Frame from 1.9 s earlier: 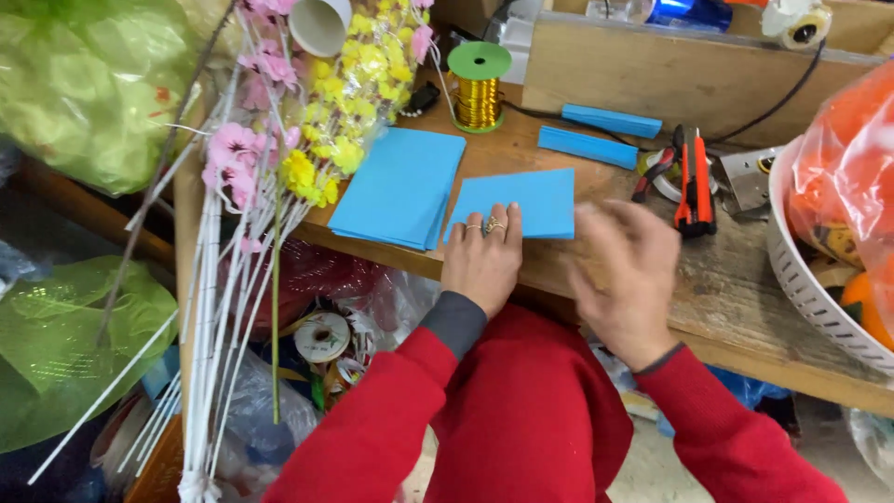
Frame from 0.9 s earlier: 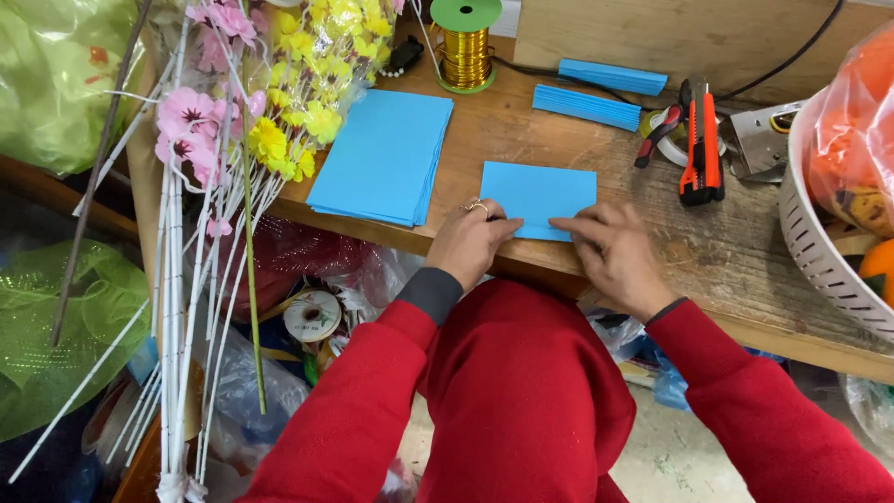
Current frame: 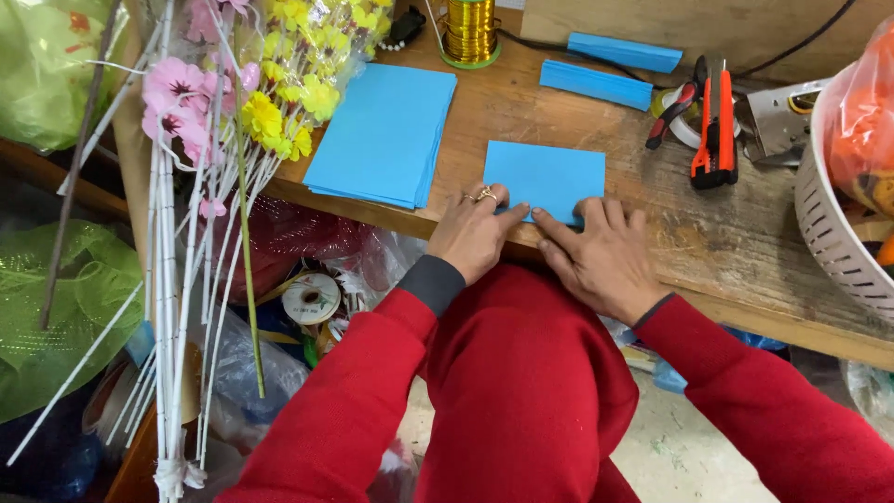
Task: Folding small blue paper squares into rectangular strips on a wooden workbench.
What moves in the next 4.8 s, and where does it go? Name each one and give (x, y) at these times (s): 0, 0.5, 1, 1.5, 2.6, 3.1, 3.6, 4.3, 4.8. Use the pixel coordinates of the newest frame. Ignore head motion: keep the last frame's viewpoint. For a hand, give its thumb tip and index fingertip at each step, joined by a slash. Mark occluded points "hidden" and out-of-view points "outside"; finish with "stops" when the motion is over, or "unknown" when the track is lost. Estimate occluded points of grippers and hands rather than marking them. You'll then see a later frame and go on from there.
blue paper sheet with pleats: (545, 183) (539, 184) (541, 184) (544, 184) (524, 184) stops
left hand: (504, 223)/(523, 212) (512, 235)/(519, 209) (554, 253)/(548, 216) (504, 252)/(486, 180) (503, 220)/(513, 194) (502, 216)/(501, 209) (502, 216)/(501, 213) (482, 206)/(490, 202) (443, 206)/(471, 186)
right hand: (544, 247)/(538, 215) (599, 248)/(589, 225) (602, 251)/(591, 222) (554, 240)/(563, 194) (561, 216)/(558, 205) (561, 208)/(559, 198) (557, 213)/(556, 202) (523, 219)/(511, 204) (497, 212)/(485, 202)

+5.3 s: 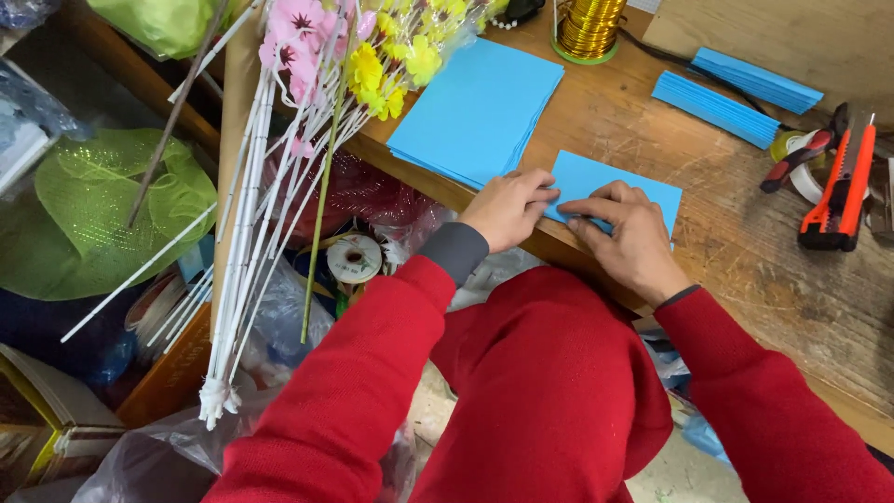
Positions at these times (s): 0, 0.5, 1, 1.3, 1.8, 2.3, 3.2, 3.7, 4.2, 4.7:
left hand: (539, 206)/(551, 190) (552, 203)/(555, 191) (546, 207)/(557, 203) (547, 207)/(557, 205) (634, 275)/(629, 238) (561, 275)/(571, 205) (577, 221)/(594, 196) (576, 211)/(593, 204) (582, 219)/(581, 214) (579, 225)/(580, 219)
right hand: (574, 223)/(564, 209) (579, 232)/(568, 213) (634, 260)/(618, 234) (683, 279)/(666, 252) (678, 278)/(668, 255) (611, 263)/(627, 209) (664, 239)/(668, 243) (642, 225)/(638, 206) (638, 226)/(637, 215) (639, 229)/(637, 218)

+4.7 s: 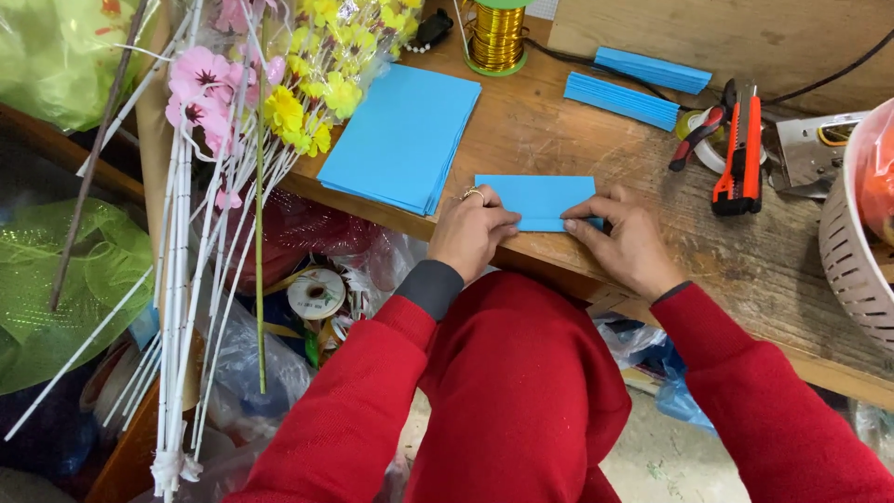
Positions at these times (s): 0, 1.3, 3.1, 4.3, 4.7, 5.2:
blue paper sheet with pleats: (536, 203) (539, 206) (536, 178) (528, 198) stops
left hand: (518, 229)/(518, 222) (518, 231)/(515, 231) (510, 231)/(508, 194) (510, 219)/(516, 218) stops
right hand: (571, 225)/(567, 215) (604, 251)/(596, 229) (539, 211)/(546, 194) (556, 220)/(550, 208) stops

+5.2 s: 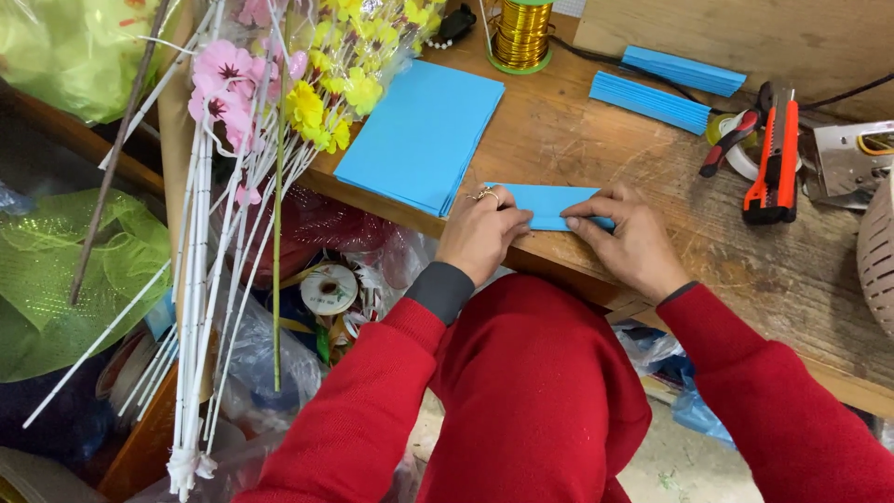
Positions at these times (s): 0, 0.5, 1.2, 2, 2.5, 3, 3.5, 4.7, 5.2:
blue paper sheet with pleats: (546, 207) (548, 205) (542, 210) (543, 207) (554, 181) (555, 206) (551, 209) (547, 208) (543, 208)
left hand: (532, 224)/(528, 222) (533, 228)/(529, 225) (573, 256)/(571, 226) (516, 277)/(511, 217) (536, 267)/(499, 195) (528, 223)/(538, 208) (523, 222)/(536, 209) (528, 220)/(528, 214) (528, 220)/(527, 218)
right hand: (574, 223)/(569, 213) (545, 248)/(539, 222) (605, 253)/(599, 230) (591, 251)/(602, 208) (544, 203)/(556, 193) (599, 238)/(613, 194) (578, 220)/(574, 208) (574, 215)/(571, 206) (564, 232)/(553, 211)

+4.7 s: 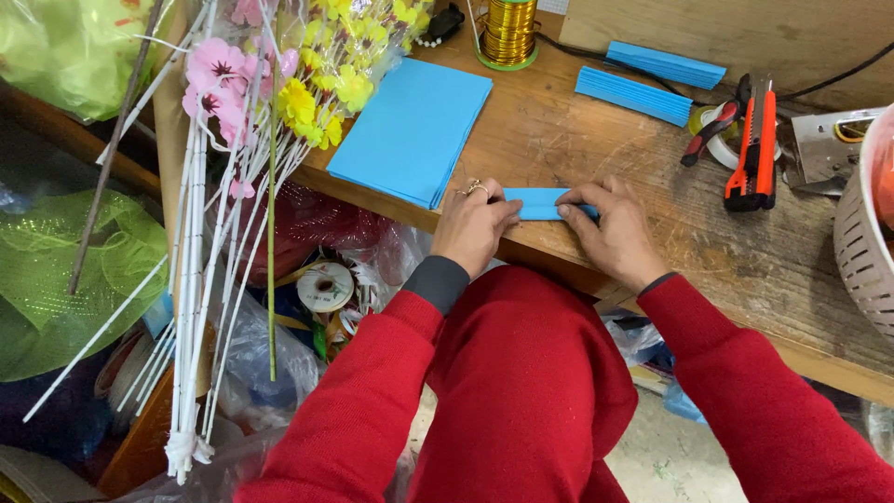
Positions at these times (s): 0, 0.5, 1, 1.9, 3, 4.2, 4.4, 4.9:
blue paper sheet with pleats: (538, 204) (534, 203) (534, 204) (534, 207) (572, 193) (536, 204) stops
left hand: (519, 215)/(520, 210) (519, 216)/(519, 214) (515, 217)/(517, 214) (529, 259)/(516, 212) (524, 226)/(536, 187) (519, 214)/(512, 209) stops
right hand: (564, 210)/(560, 201) (554, 226)/(543, 206) (550, 237)/(538, 212) (595, 240)/(588, 218) (586, 192)/(578, 210) (558, 204)/(557, 194) stops

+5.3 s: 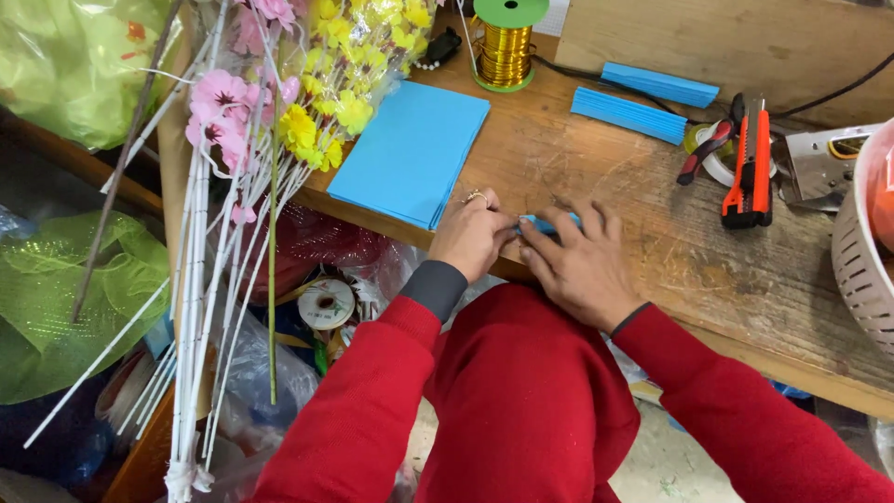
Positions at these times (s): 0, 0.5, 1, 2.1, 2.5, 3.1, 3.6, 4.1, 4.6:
blue paper sheet with pleats: (535, 224) (540, 224) (534, 222) (532, 210) (549, 214) (552, 247) (581, 369) (595, 457) outside
left hand: (515, 229)/(512, 232) (515, 233)/(510, 233) (578, 269)/(558, 228) (548, 270)/(505, 193) (499, 261)/(515, 198) (522, 263)/(515, 242) (526, 388)/(536, 396) (576, 470)/(555, 393) (549, 500)/(552, 471)
right hand: (526, 250)/(521, 228) (593, 246)/(584, 230) (594, 247)/(587, 231) (546, 229)/(531, 214) (585, 228)/(603, 167) (590, 261)/(602, 235) (683, 387)/(689, 306) (652, 491)/(771, 362) outside/(752, 489)

